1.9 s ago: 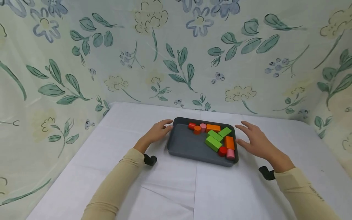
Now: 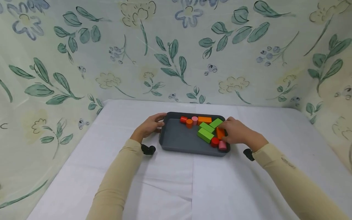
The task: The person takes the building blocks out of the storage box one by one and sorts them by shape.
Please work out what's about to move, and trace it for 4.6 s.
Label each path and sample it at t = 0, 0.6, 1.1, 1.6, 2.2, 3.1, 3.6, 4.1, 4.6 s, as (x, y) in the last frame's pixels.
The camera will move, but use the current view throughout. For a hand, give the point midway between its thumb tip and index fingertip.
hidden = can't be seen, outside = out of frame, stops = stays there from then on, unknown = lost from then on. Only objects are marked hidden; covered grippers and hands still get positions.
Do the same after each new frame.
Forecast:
orange rectangular block: (220, 133) (217, 132) (221, 128) (234, 124) (230, 123) stops
right hand: (223, 134) (219, 133) (223, 127) (235, 124) (233, 123) (232, 122) (232, 120) (227, 117) (209, 131)

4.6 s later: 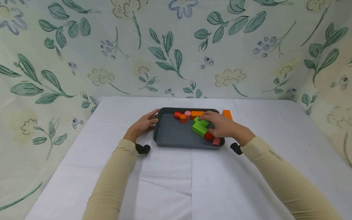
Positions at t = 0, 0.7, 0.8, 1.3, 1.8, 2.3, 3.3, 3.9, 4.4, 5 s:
green rectangular block: (199, 130) (198, 131) (198, 131) (196, 132) (199, 123) (216, 116) (240, 114) (238, 114) (236, 116) (234, 117)
right hand: (207, 126) (201, 130) (201, 130) (198, 131) (200, 124) (219, 116) (243, 113) (241, 113) (239, 115) (236, 116)

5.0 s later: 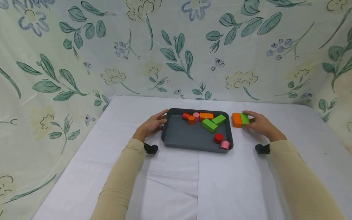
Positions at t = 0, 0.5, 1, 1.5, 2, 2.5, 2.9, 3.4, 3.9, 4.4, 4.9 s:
green rectangular block: (210, 125) (210, 125) (210, 125) (210, 125) (210, 125) (207, 128) (208, 129) (209, 129) (209, 128) (213, 122) (215, 121)
right hand: (246, 120) (247, 119) (247, 108) (229, 111) (215, 125) (212, 127) (210, 128) (210, 129) (210, 127) (214, 121) (217, 120)

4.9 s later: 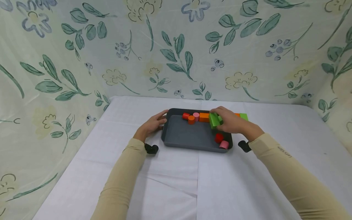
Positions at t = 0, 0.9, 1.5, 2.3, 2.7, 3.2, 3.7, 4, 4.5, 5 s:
green rectangular block: (215, 120) (240, 114) (254, 113) (254, 120) stops
right hand: (216, 120) (243, 114) (257, 114) (259, 119) (256, 119) (255, 120) (253, 116) (238, 110) (224, 114) (219, 121)

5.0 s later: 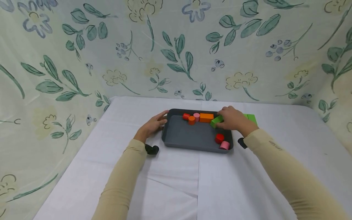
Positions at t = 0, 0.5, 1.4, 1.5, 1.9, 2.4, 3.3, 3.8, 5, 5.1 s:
green rectangular block: (217, 121) (215, 124) (216, 123) (216, 123) (217, 120) (228, 114) (264, 113) (262, 119) stops
right hand: (220, 121) (218, 124) (218, 123) (218, 122) (219, 119) (231, 113) (268, 114) (266, 119) (263, 121) (264, 122)

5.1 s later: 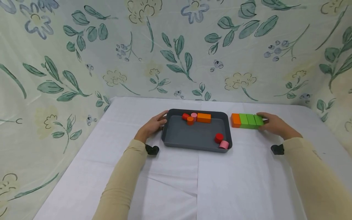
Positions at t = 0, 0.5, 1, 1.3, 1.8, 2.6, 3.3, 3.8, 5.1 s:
orange rectangular block: (204, 118) (204, 118) (204, 118) (204, 118) (203, 118) (203, 122) (205, 119) (216, 115) (272, 116)
right hand: (262, 122) (261, 119) (246, 109) (223, 113) (208, 119) (205, 122) (206, 119) (216, 116) (273, 117)

